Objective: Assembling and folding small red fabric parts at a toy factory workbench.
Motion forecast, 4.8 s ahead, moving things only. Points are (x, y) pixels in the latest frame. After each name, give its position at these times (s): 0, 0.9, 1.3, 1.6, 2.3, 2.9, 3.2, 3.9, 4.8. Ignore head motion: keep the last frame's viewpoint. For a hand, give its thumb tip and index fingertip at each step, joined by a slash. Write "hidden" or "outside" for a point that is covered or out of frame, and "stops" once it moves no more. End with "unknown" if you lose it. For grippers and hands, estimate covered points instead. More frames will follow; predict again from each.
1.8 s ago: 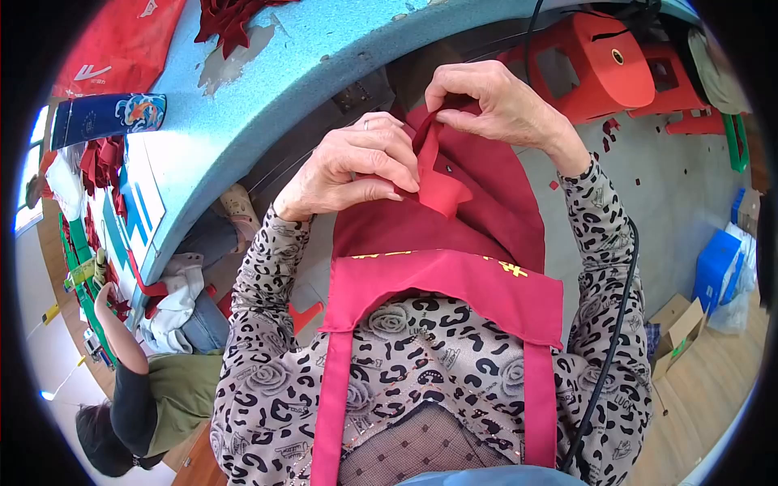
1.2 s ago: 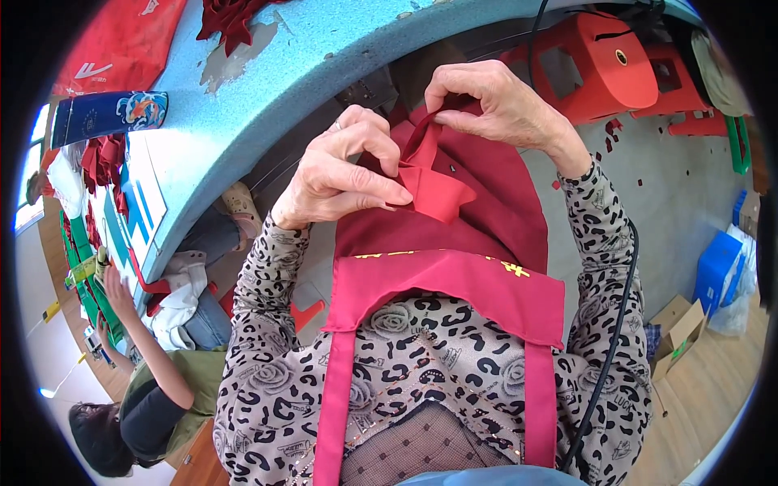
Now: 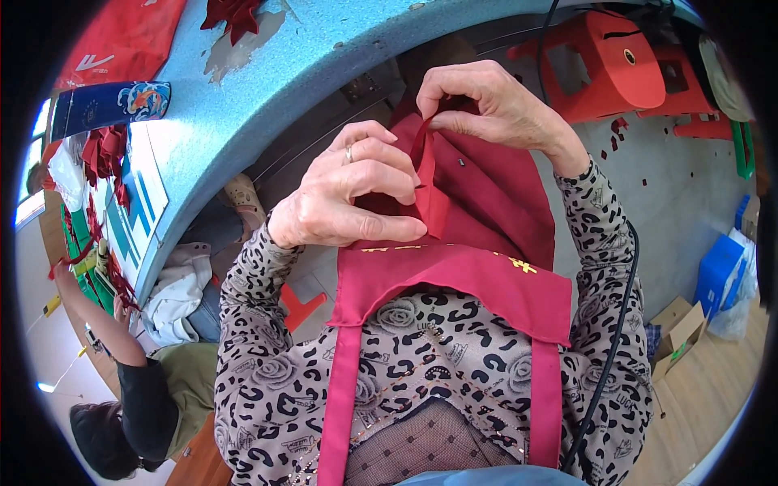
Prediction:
dark red velvet ribbon: (428, 185) (425, 184) (422, 186) (419, 186) (394, 170) (345, 170) (332, 176) stops
left hand: (395, 233)/(420, 229) (403, 229)/(416, 226) (398, 236)/(411, 228) (396, 237)/(411, 219) (377, 203)/(383, 179) (327, 169)/(339, 162) (321, 170)/(333, 162) (325, 171)/(333, 175) (334, 167)/(335, 173)
right hand: (439, 126)/(438, 113) (435, 128)/(437, 117) (433, 132)/(431, 119) (434, 128)/(430, 113) (410, 134)/(397, 125) (358, 134)/(356, 118) (345, 142)/(343, 130) (337, 148)/(338, 135) (340, 142)/(346, 126)

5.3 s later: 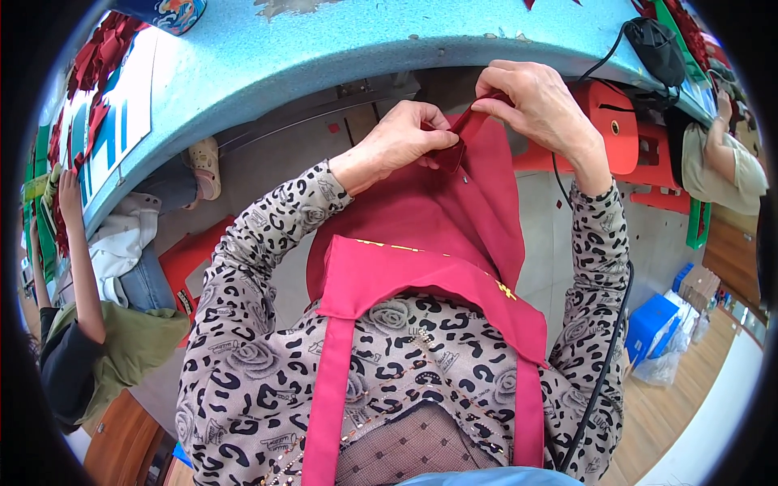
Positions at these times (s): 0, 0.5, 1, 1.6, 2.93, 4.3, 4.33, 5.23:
dark red velvet ribbon: (456, 140) (441, 136) (435, 141) (428, 145) (502, 153) (530, 117) (536, 116) (598, 136)
left hand: (457, 137)/(449, 142) (439, 125)/(443, 131) (440, 126)/(445, 134) (434, 130)/(439, 137) (499, 148)/(490, 151) (527, 108)/(528, 105) (531, 107)/(532, 103) (592, 122)/(594, 116)
right hand: (482, 101)/(492, 91) (465, 94)/(465, 81) (449, 149)/(449, 136) (443, 148)/(445, 139) (528, 90)/(526, 84) (501, 224)/(518, 206) (515, 228)/(531, 210) (612, 151)/(610, 127)

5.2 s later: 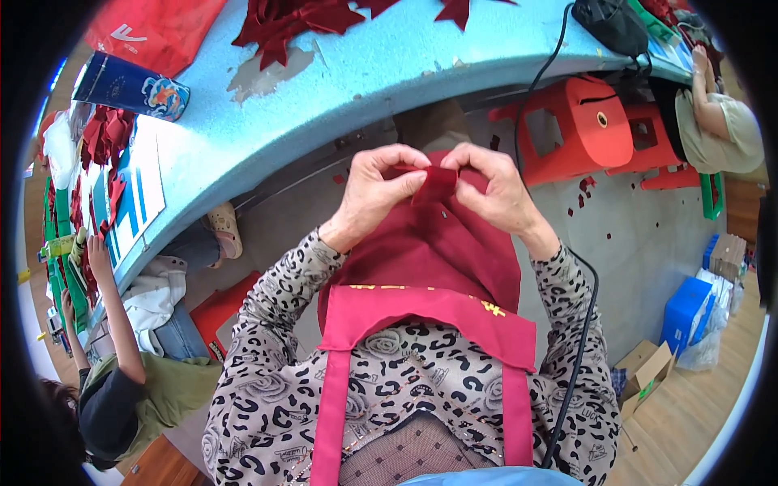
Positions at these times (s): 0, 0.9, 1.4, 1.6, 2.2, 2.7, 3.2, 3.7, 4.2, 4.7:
dark red velvet ribbon: (436, 183) (281, 298) (167, 295) (163, 276) (193, 267) (260, 184) (313, 177) (330, 170) (347, 171) (347, 172)
left hand: (425, 177)/(428, 170) (259, 294)/(264, 287) (137, 292)/(143, 285) (130, 270)/(136, 268) (168, 250)/(167, 249) (227, 175)/(242, 166) (282, 183)/(280, 178) (326, 202)/(317, 191) (339, 201)/(343, 194) (341, 205)/(342, 195)
right hand: (457, 188)/(450, 171) (291, 297)/(293, 277) (177, 286)/(184, 266) (175, 270)/(183, 248) (198, 262)/(194, 237) (264, 178)/(261, 169) (323, 170)/(324, 162) (333, 159)/(333, 152) (355, 155)/(351, 148) (355, 152)/(351, 153)

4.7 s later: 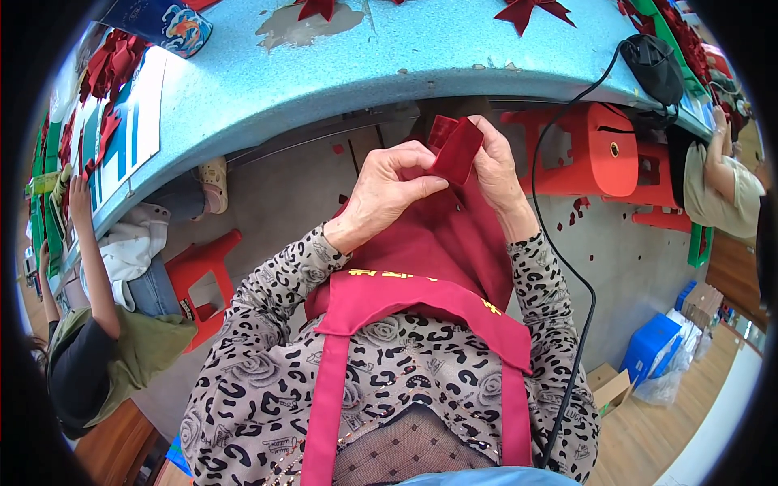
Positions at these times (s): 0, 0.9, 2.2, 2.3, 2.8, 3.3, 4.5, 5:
dark red velvet ribbon: (453, 151) (446, 152) (472, 156) (475, 154) (477, 148) (480, 141) (479, 139) (477, 148)
left hand: (445, 185)/(447, 175) (440, 166)/(436, 148) (466, 154)/(460, 146) (469, 152)/(463, 144) (483, 144)/(487, 134) (477, 138)/(484, 143) (476, 135)/(473, 142) (466, 146)/(462, 143)
right hand: (461, 131)/(454, 130) (448, 143)/(443, 141) (471, 164)/(454, 138) (474, 162)/(458, 139) (483, 151)/(462, 129) (488, 138)/(473, 134) (487, 140)/(473, 140) (491, 146)/(475, 144)

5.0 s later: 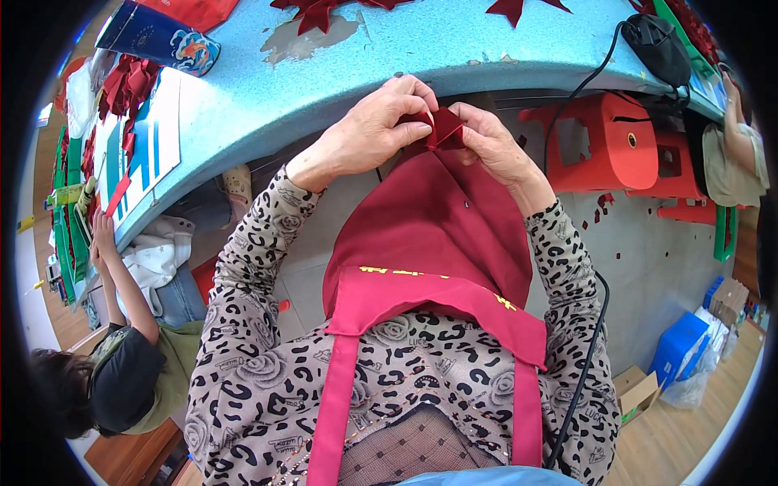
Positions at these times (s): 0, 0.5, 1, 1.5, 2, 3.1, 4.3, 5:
dark red velvet ribbon: (440, 129) (423, 135) (426, 131) (445, 121) (450, 134) (459, 134) (444, 138) (466, 123)
left hand: (425, 127)/(424, 125) (411, 128)/(418, 129) (415, 125)/(419, 127) (427, 136)/(421, 125) (438, 139)/(428, 134) (451, 130)/(458, 122) (445, 150)/(449, 125) (451, 134)/(453, 122)
right hand: (454, 125)/(442, 127) (443, 131)/(430, 135) (448, 125)/(431, 126) (463, 118)/(443, 119) (456, 128)/(432, 124) (464, 122)/(447, 127) (458, 126)/(440, 131) (484, 113)/(462, 120)

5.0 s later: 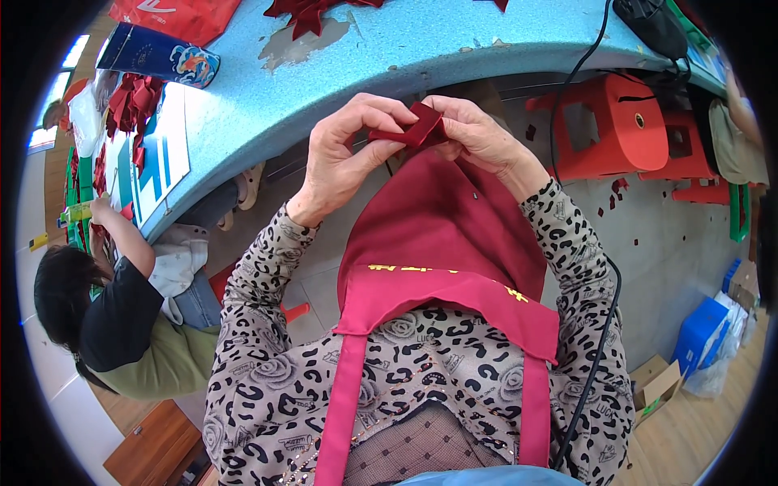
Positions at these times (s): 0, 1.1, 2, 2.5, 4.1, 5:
dark red velvet ribbon: (418, 128) (409, 112) (390, 103) (332, 101) (289, 119) (297, 118)
left hand: (400, 143)/(399, 130) (392, 124)/(398, 118) (368, 125)/(370, 117) (308, 105)/(300, 96) (273, 142)/(271, 137) (279, 134)/(273, 126)
right hand: (436, 114)/(420, 123) (434, 102)/(414, 110) (412, 91)/(394, 101) (365, 87)/(333, 99) (306, 99)/(295, 114) (318, 96)/(307, 111)

